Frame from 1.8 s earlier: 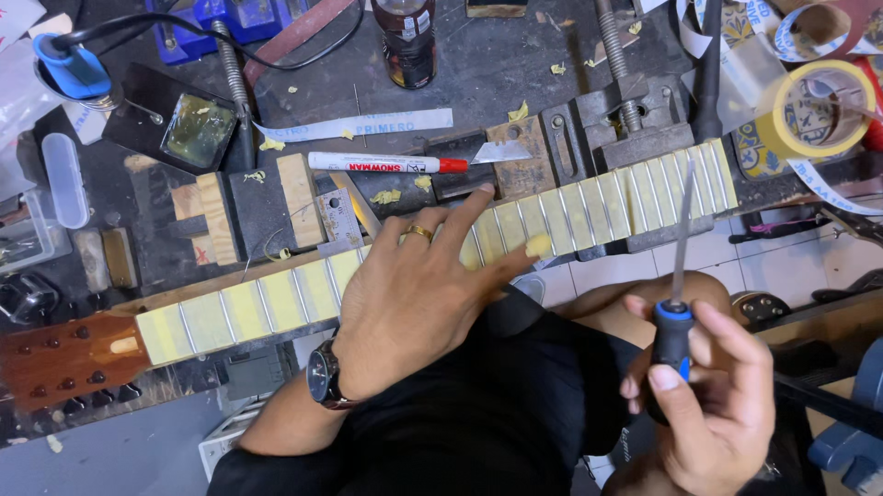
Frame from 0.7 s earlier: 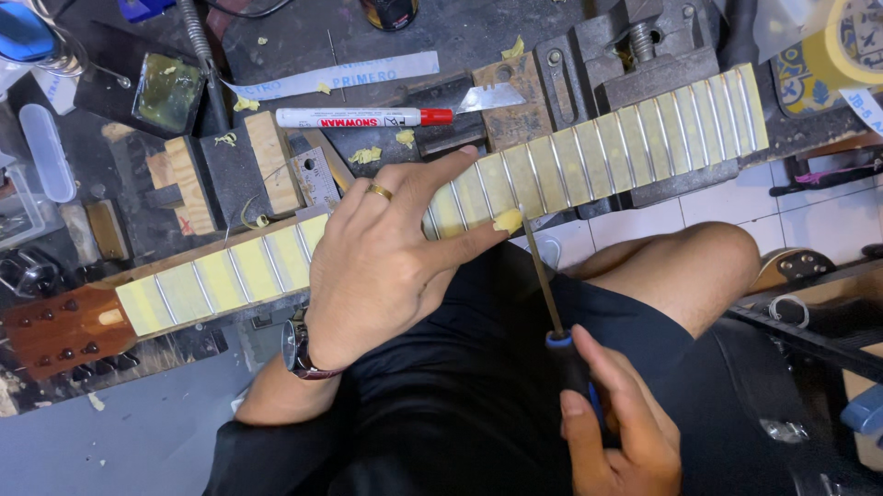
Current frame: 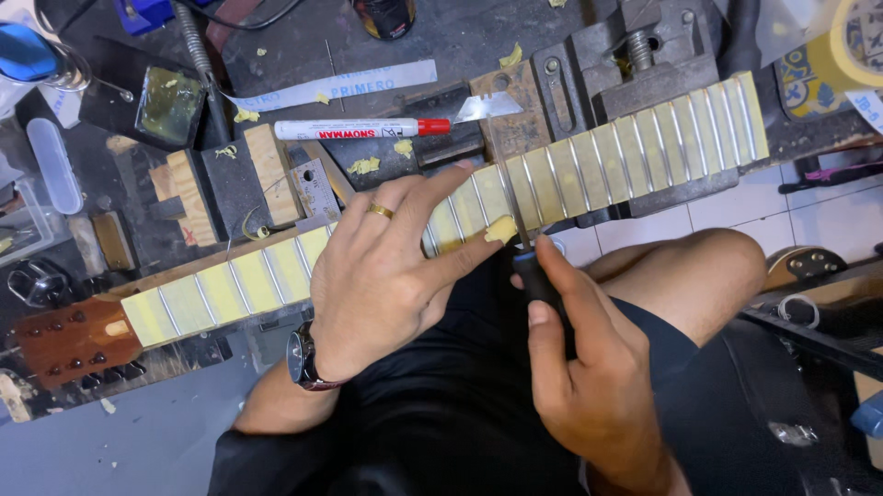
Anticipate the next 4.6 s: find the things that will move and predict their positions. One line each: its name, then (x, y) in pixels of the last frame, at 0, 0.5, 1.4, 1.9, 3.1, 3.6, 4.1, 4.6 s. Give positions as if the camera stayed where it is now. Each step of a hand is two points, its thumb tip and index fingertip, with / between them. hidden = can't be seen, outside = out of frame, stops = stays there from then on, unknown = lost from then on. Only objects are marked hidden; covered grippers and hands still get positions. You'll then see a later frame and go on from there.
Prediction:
metal file with black and blue handle: (523, 238) (527, 231) (545, 312) (537, 280) (552, 290) (558, 342) (542, 281) (531, 249)
right hand: (548, 316)/(549, 254) (547, 304)/(549, 239) (559, 373)/(553, 318) (559, 345)/(557, 288) (577, 349)/(573, 289) (572, 394)/(568, 344) (564, 350)/(563, 284) (553, 319)/(547, 259)

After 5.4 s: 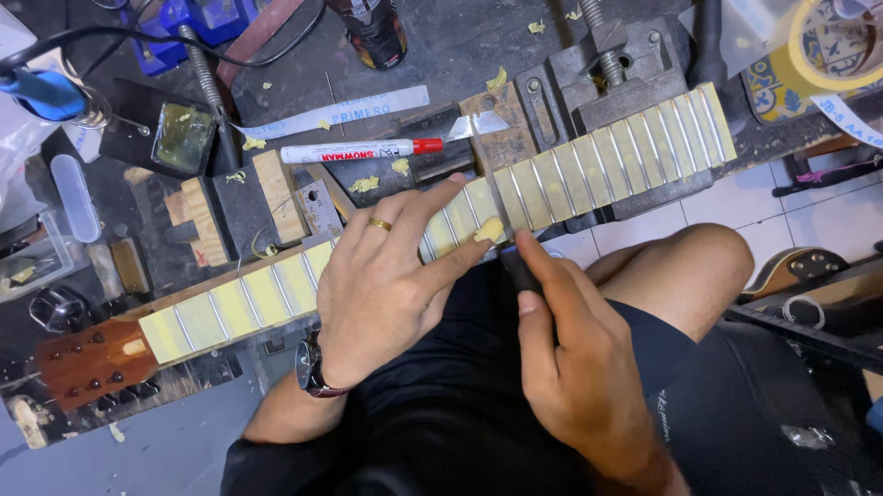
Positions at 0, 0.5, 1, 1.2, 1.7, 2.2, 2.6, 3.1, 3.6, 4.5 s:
metal file with black and blue handle: (508, 234) (511, 237) (514, 239) (528, 291) (521, 262) (536, 322) (538, 301) (531, 310) (550, 311) (545, 314)
right hand: (535, 307)/(524, 244) (537, 310)/(531, 243) (541, 314)/(534, 252) (556, 353)/(545, 294) (544, 322)/(537, 264) (559, 367)/(547, 311) (563, 359)/(551, 300) (556, 366)/(545, 307) (573, 372)/(568, 314) (567, 375)/(564, 313)

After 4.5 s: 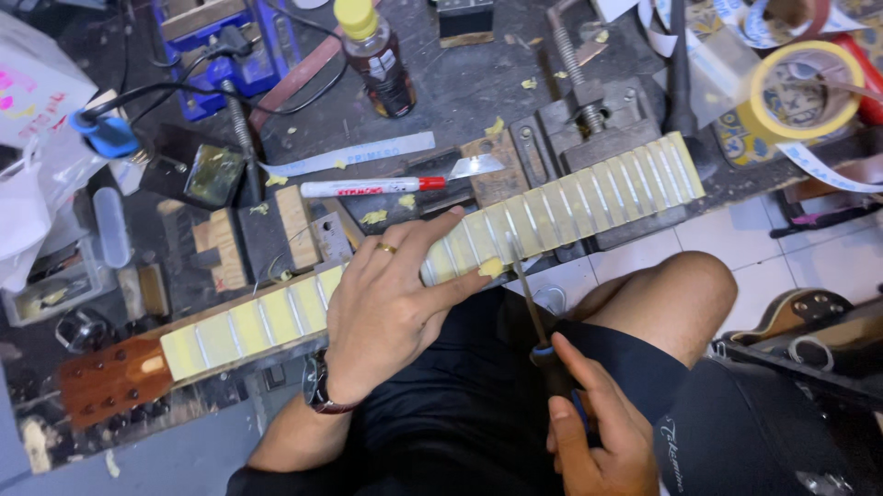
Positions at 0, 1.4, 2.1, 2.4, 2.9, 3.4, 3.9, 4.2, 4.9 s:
metal file with black and blue handle: (539, 336) (537, 328) (535, 342) (521, 286) (521, 339) (526, 346) (522, 327) (523, 334) (511, 291)
right hand: (561, 395)/(558, 336) (555, 391)/(550, 333) (548, 386)/(539, 336) (533, 353)/(524, 297) (533, 396)/(530, 355) (531, 393)/(528, 356) (529, 379)/(529, 340) (528, 388)/(524, 348) (516, 354)/(515, 314)

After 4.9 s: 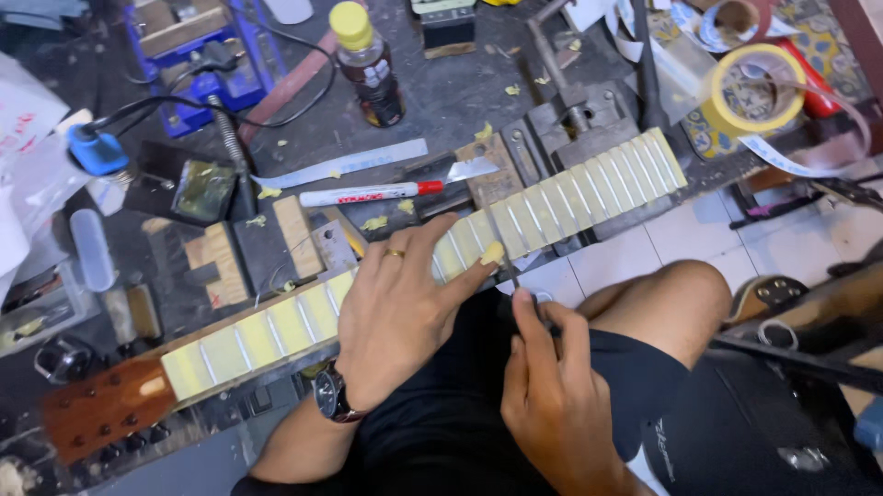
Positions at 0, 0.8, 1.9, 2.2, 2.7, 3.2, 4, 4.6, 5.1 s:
metal file with black and blue handle: (515, 280) (536, 335) (531, 316) (504, 256) (523, 299) (508, 255) (522, 290) (512, 269) (514, 273)
right hand: (524, 340)/(521, 301) (542, 389)/(544, 349) (537, 367)/(535, 326) (517, 324)/(511, 277) (533, 353)/(533, 312) (530, 319)/(512, 276) (525, 339)/(525, 299) (527, 328)/(529, 285) (526, 331)/(524, 287)

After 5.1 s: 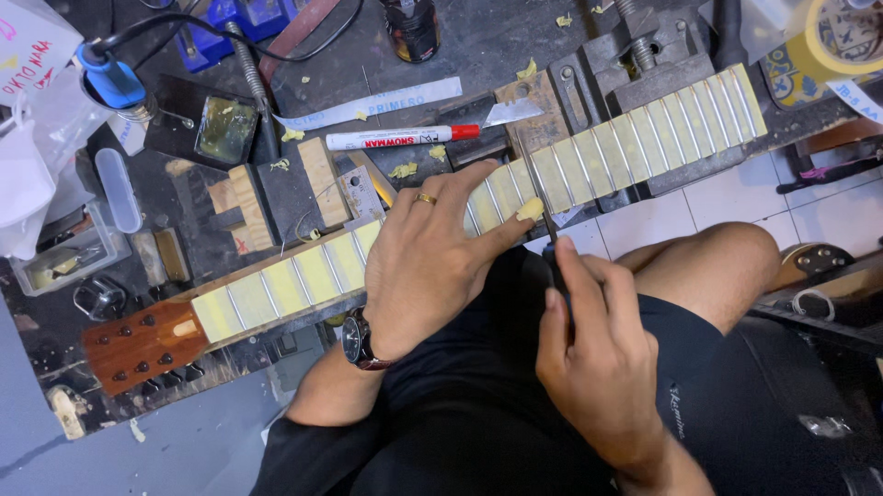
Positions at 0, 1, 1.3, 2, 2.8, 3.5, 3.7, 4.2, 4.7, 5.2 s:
metal file with black and blue handle: (552, 233) (556, 248) (576, 298) (561, 265) (561, 253) (574, 295) (573, 296) (557, 241) (547, 215) (545, 208)
left hand: (503, 235)/(528, 220) (505, 230)/(528, 223) (492, 226)/(529, 220) (496, 228)/(535, 211) (511, 236)/(532, 211) (479, 229)/(535, 215) (469, 233)/(533, 213) (485, 239)/(532, 219) (491, 234)/(530, 216) (494, 230)/(524, 207)
right hand: (560, 295)/(562, 248) (566, 302)/(573, 258) (582, 350)/(579, 319) (575, 313)/(558, 283) (568, 311)/(564, 275) (578, 345)/(579, 314) (574, 334)/(572, 308) (558, 301)/(560, 263) (551, 285)/(553, 238) (552, 276)/(551, 228)

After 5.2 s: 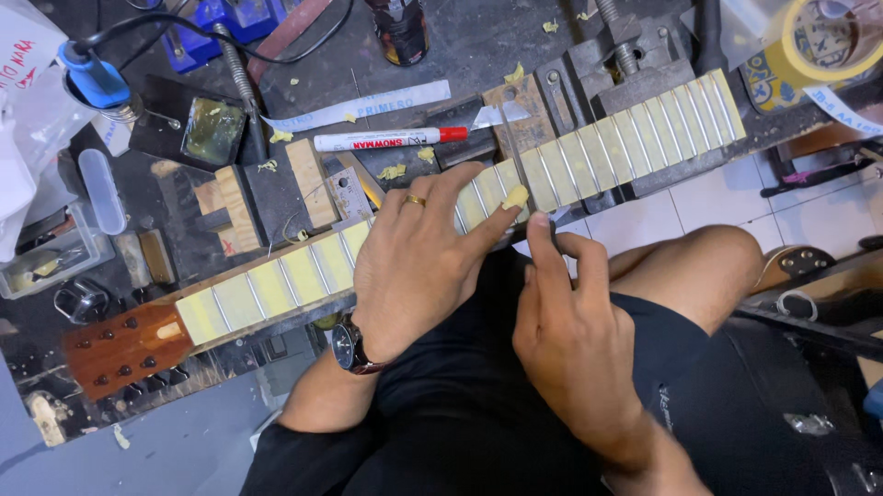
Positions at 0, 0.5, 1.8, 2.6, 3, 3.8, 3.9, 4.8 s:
metal file with black and blue handle: (533, 208) (534, 212) (559, 281) (644, 265) (594, 294) (566, 260) (568, 272) (548, 227)
left hand: (482, 230)/(512, 207) (491, 230)/(514, 212) (485, 225)/(525, 205) (517, 236)/(501, 173) (505, 241)/(518, 228) (486, 221)/(521, 229) (485, 220)/(523, 230) (475, 228)/(516, 218)
right hand: (540, 276)/(539, 228) (539, 282)/(541, 234) (562, 320)/(558, 293) (635, 321)/(656, 278) (620, 343)/(622, 298) (585, 309)/(581, 269) (586, 320)/(585, 281) (568, 281)/(563, 236)

